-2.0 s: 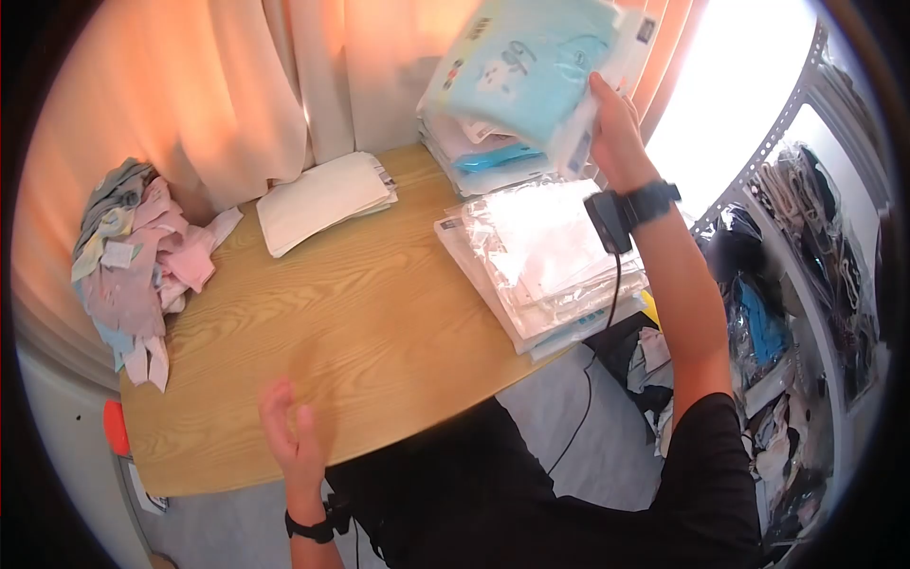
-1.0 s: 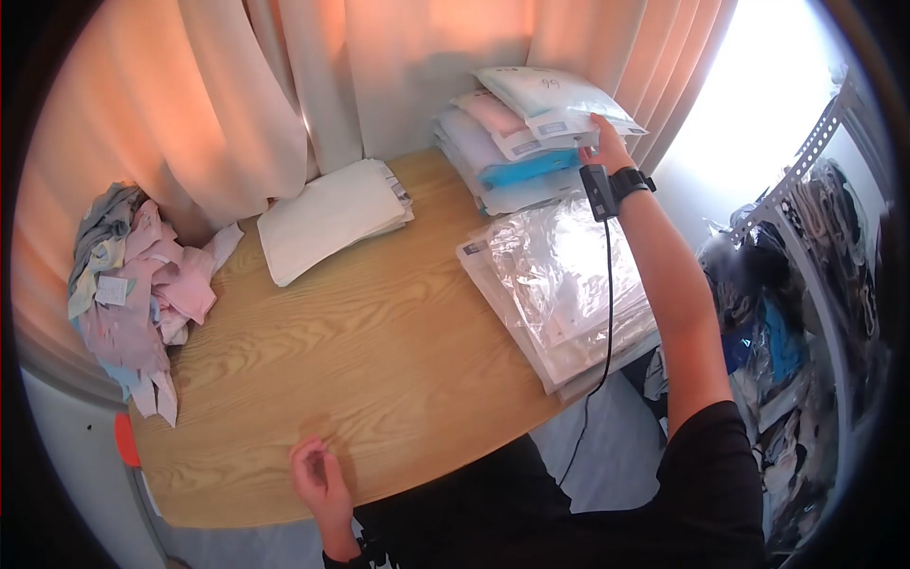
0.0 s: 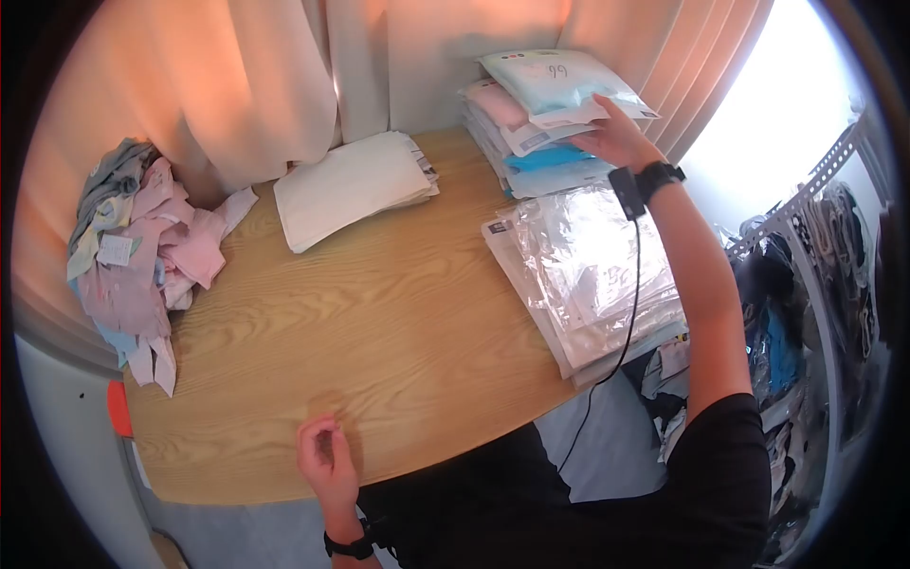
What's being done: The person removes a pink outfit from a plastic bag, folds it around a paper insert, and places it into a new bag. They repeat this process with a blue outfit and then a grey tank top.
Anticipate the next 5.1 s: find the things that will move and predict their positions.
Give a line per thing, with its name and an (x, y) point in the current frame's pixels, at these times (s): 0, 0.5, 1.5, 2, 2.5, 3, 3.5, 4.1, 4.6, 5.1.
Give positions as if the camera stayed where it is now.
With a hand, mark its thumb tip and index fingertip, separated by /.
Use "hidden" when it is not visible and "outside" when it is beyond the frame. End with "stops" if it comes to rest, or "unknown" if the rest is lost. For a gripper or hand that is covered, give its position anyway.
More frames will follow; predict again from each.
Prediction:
grey tank top: (114, 172) (114, 172) (98, 179) (81, 212) (298, 385) (401, 560) (397, 458) (342, 504) (288, 508) (354, 560)
left hand: (335, 431)/(333, 425) (338, 432)/(329, 416) (126, 136)/(115, 118) unknown
right hand: (593, 97)/(577, 111) (516, 410)/(515, 405) (473, 409)/(470, 404) (477, 455)/(481, 442) (380, 529)/(351, 503) (830, 380)/(836, 367) (539, 222)/(493, 264) (464, 529)/(397, 411) (323, 525)/(280, 460) outside/(502, 407)

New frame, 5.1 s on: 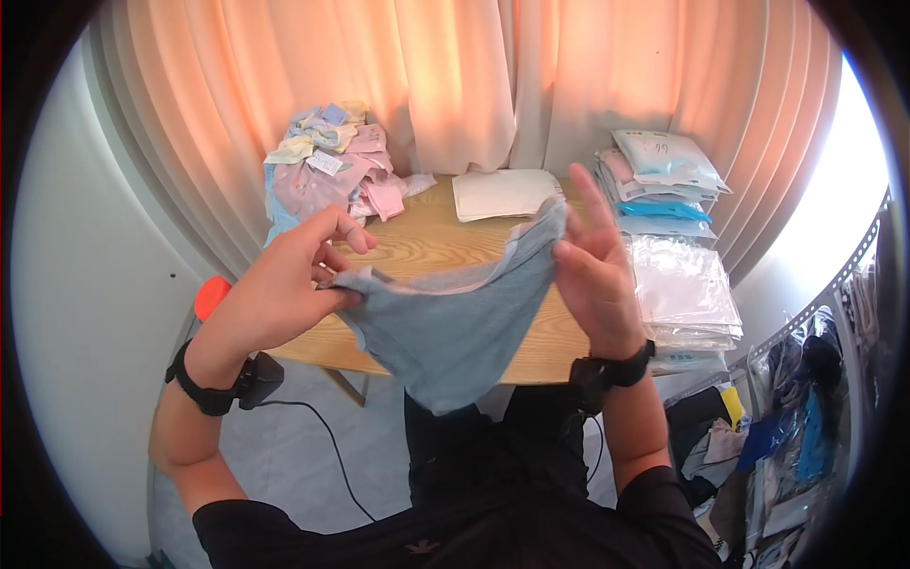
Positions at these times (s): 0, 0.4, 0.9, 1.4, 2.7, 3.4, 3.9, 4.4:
grey tank top: (452, 330) (476, 317) (445, 303) (432, 304) (423, 293) (419, 293) (423, 298) (422, 290)
white paper insert: (505, 193) (505, 193) (505, 193) (505, 193) (505, 193) (482, 197) (434, 291) (433, 289)
left hand: (353, 293)/(352, 257) (305, 270)/(312, 268) (364, 239)/(369, 241) (382, 229)/(388, 224) (379, 221)/(384, 218) (382, 223)/(386, 219) (381, 220)/(386, 217) (399, 251)/(396, 224)
right hand: (558, 246)/(571, 170) (652, 201)/(661, 173) (498, 226)/(508, 223) (489, 223)/(497, 227) (475, 213)/(468, 215) (473, 214)/(475, 224) (458, 283)/(461, 296) (460, 284)/(471, 285)

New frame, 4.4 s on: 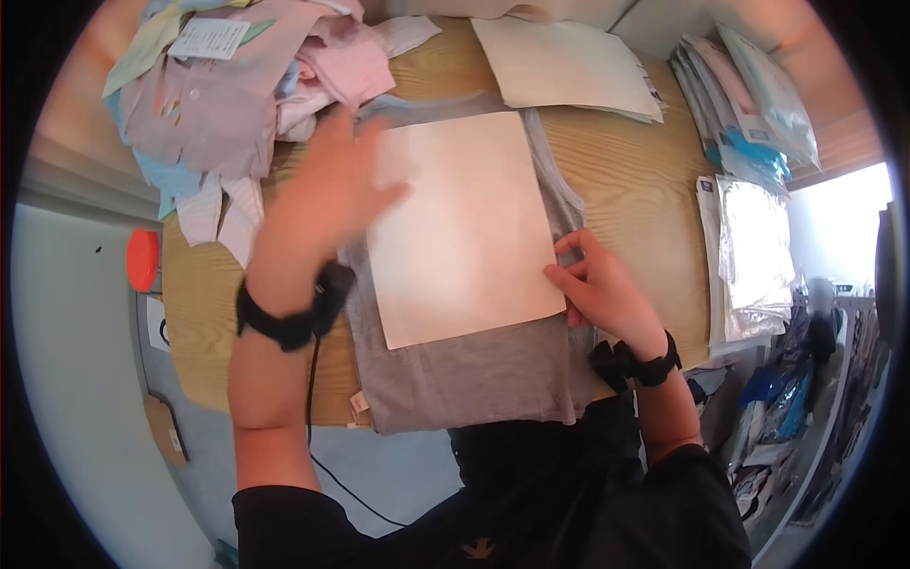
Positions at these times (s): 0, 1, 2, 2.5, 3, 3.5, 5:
grey tank top: (469, 270) (465, 281) (475, 290) (474, 290) (470, 290) (466, 290) (473, 287)
white paper insert: (461, 228) (463, 261) (476, 269) (476, 271) (476, 272) (477, 276) (519, 286)
left hand: (411, 195)/(391, 129) (493, 311)/(503, 227) (495, 306)/(511, 228) unknown
right hand: (552, 269)/(562, 258) (557, 293)/(560, 252) (582, 377)/(600, 366) (579, 422)/(578, 396) (562, 443)/(555, 430) (576, 447)/(566, 434) (515, 405)/(511, 359)

